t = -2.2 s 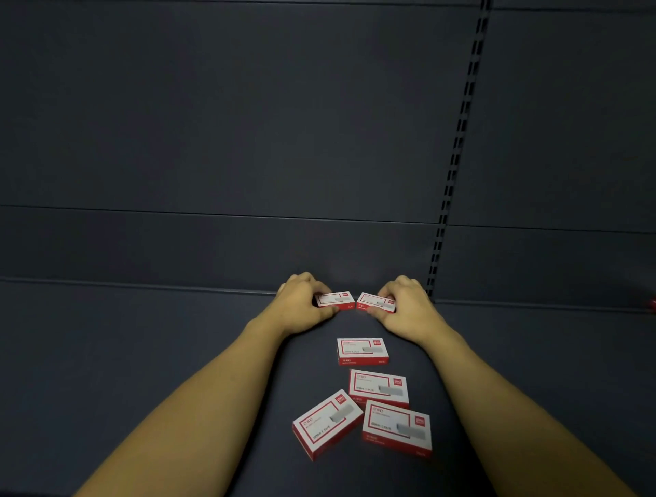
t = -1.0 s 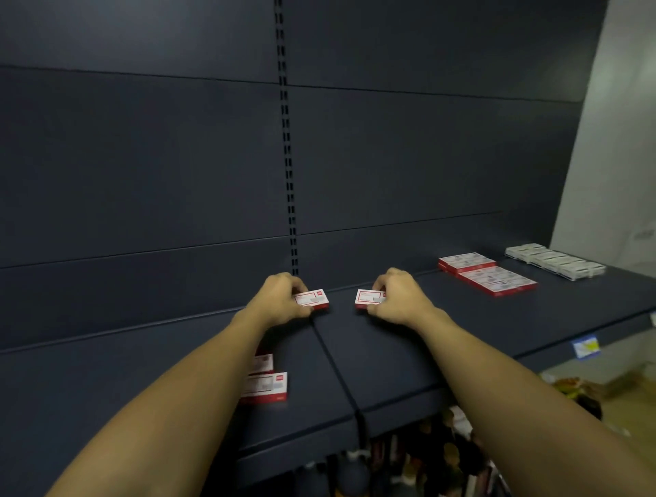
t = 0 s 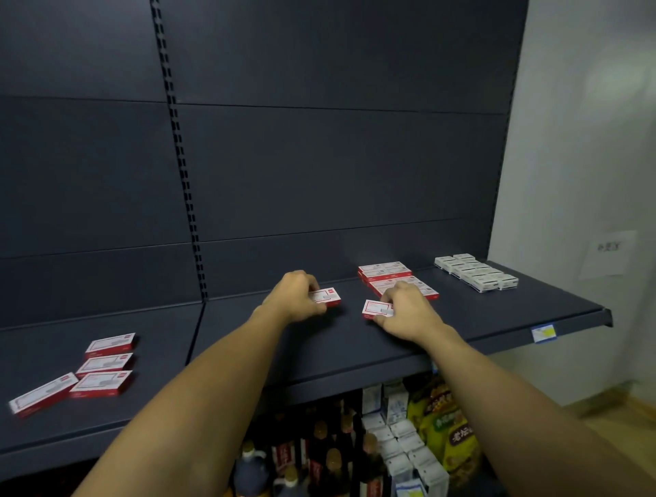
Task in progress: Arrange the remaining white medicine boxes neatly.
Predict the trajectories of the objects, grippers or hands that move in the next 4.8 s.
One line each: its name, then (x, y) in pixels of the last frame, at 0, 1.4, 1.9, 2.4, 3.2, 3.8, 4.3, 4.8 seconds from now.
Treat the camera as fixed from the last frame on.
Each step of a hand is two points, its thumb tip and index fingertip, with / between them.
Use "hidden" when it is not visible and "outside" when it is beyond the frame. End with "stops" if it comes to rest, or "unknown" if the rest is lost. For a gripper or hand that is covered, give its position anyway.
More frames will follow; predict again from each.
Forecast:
red and white box: (326, 297) (378, 271) (381, 279) stops
red and white box: (377, 309) (416, 270) (406, 274) stops
left hand: (323, 306)/(317, 295) (383, 274)/(372, 267) (384, 282)/(374, 271) (385, 281)/(377, 270) (369, 275)/(358, 267) (306, 301)/(295, 302) (199, 330)/(189, 337) (71, 391)/(52, 388)
right hand: (371, 317)/(382, 308) (414, 274)/(415, 266) (407, 277)/(403, 265) (405, 279)/(401, 266) (396, 268)/(394, 258) (351, 285)/(348, 278) (280, 306)/(279, 301) (188, 331)/(193, 325)

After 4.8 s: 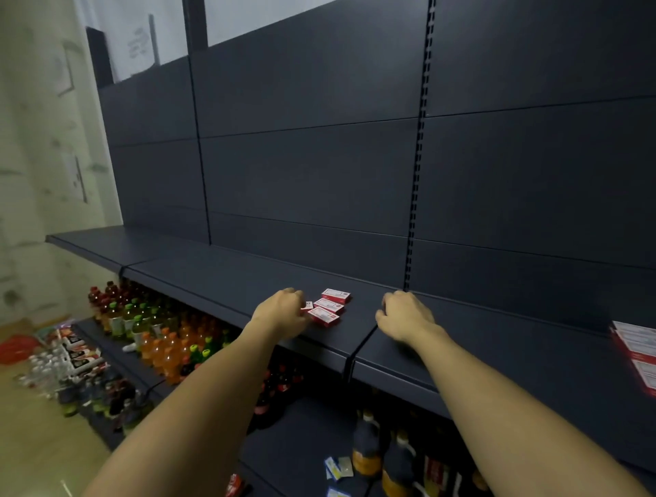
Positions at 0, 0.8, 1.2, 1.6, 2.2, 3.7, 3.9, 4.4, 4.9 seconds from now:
red and white box: (308, 306) (303, 307) (303, 307) (305, 284) (334, 274) (565, 349) (594, 357) outside outside
red and white box: (335, 295) (335, 295) (334, 294) (339, 288) (372, 285) outside outside outside outside
left hand: (309, 311)/(303, 305) (304, 302)/(297, 293) (299, 312)/(300, 304) (299, 291)/(300, 283) (328, 279)/(332, 268) (556, 357)/(560, 336) (586, 368)/(587, 346) outside/(648, 340) outside
right hand: (382, 306)/(387, 304) (341, 292)/(346, 283) (335, 296)/(342, 293) (340, 295)/(344, 285) (374, 291)/(375, 282) outside outside outside outside

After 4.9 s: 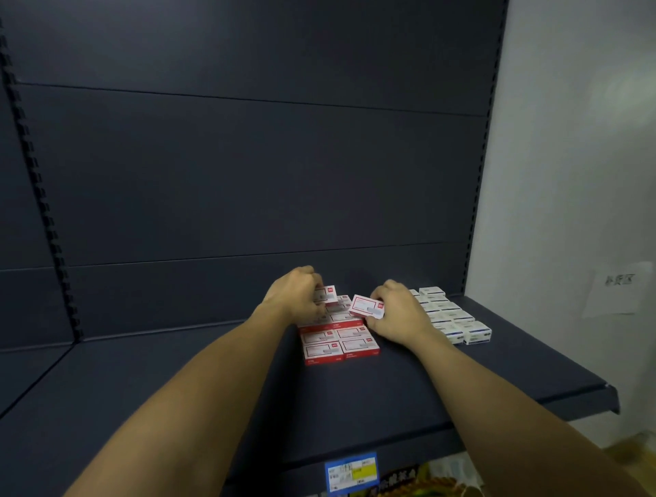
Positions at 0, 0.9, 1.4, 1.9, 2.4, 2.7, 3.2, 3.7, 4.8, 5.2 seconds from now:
red and white box: (326, 295) (317, 324) (326, 328) (323, 331) (323, 331) (317, 333) stops
red and white box: (367, 306) (354, 320) (359, 326) (351, 327) stops
left hand: (325, 305)/(322, 288) (320, 333)/(311, 318) (328, 339)/(321, 326) (323, 340)/(316, 323) (324, 340)/(314, 316) (295, 335)/(286, 324) (169, 373)/(147, 369) outside outside outside
right hand: (363, 316)/(369, 301) (359, 327)/(353, 307) (364, 330)/(356, 311) (355, 330)/(347, 316) (353, 330)/(351, 313) (343, 326)/(342, 306) (278, 337)/(280, 322) (90, 391)/(113, 362) outside outside

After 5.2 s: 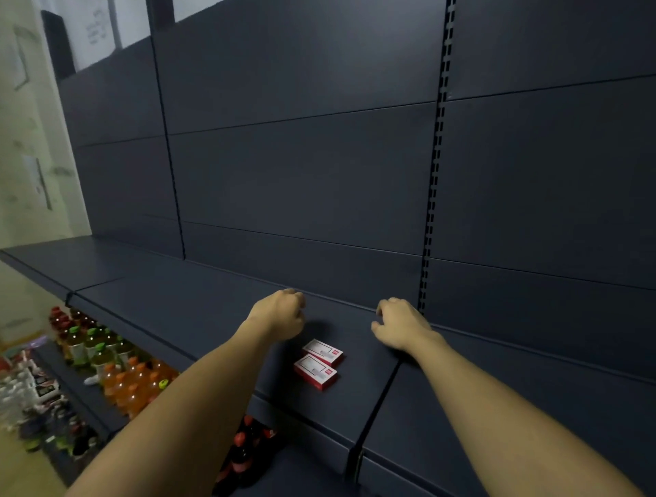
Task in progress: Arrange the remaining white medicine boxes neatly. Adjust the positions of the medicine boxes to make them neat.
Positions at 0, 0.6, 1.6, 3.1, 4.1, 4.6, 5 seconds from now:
red and white box: (323, 351) (323, 351) (322, 349) (450, 363) outside outside outside
red and white box: (316, 371) (316, 371) (322, 370) (538, 412) outside outside outside
left hand: (297, 311)/(302, 302) (306, 323)/(315, 313) (308, 355)/(320, 342) (435, 375)/(446, 358) outside outside outside
right hand: (373, 319)/(381, 311) (360, 333)/(373, 332) (318, 385)/(333, 368) (520, 427)/(558, 405) outside outside outside

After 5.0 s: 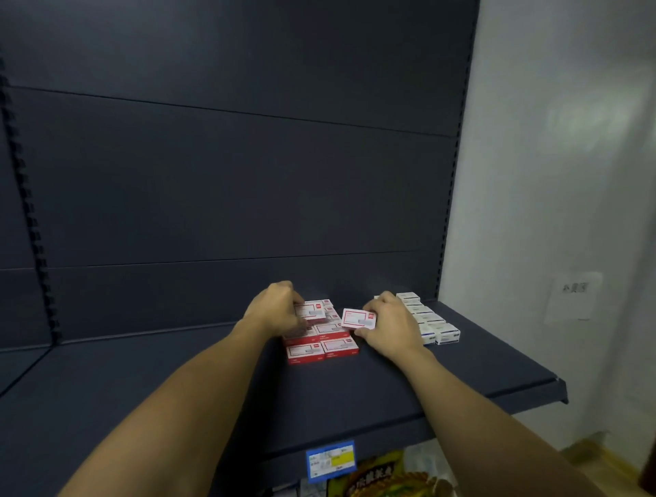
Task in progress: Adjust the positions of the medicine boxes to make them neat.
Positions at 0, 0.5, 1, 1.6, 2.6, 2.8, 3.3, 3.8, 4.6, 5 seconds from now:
red and white box: (310, 310) (313, 320) (298, 339) (305, 344) hidden hidden (305, 345) stops
red and white box: (359, 319) (357, 320) (339, 338) (336, 340) hidden hidden (332, 341) stops
left hand: (309, 323)/(303, 305) (312, 327)/(306, 322) (290, 350)/(290, 350) (303, 354)/(297, 329) (339, 314)/(339, 306) (352, 318)/(352, 311) (396, 316)/(391, 309) (401, 320)/(395, 309) (427, 332)/(415, 319) (427, 342)/(418, 327)
right hand: (354, 330)/(363, 310) (359, 329)/(362, 309) (344, 345)/(345, 321) (340, 348)/(341, 320) (403, 313)/(403, 298) (421, 311)/(414, 296) (465, 305)/(455, 296) (463, 311)/(451, 302) (448, 333)/(444, 314) (448, 337)/(451, 321)

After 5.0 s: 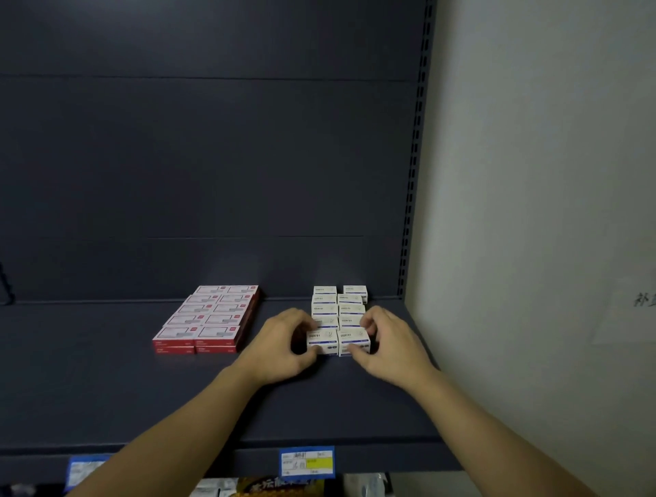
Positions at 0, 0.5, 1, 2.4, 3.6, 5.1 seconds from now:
white medicine box with blue stripe: (323, 341) (324, 342) (322, 341) (301, 375) stops
white medicine box with blue stripe: (354, 341) (354, 341) (354, 338) (335, 372) stops
white medicine box with blue stripe: (325, 322) (325, 322) (325, 322) (325, 322) (305, 334) (301, 352)
white medicine box with blue stripe: (352, 321) (352, 321) (352, 321) (352, 321) (336, 333) (335, 350)
left hand: (317, 350)/(315, 329) (317, 349)/(315, 331) (319, 345)/(315, 328) (300, 378)/(296, 347) (303, 324)/(298, 325) (314, 318)/(313, 308)
right hand: (349, 347)/(362, 327) (354, 351)/(362, 332) (354, 348)/(361, 334) (335, 374)/(344, 353) (331, 326)/(345, 330) (358, 324)/(360, 309)

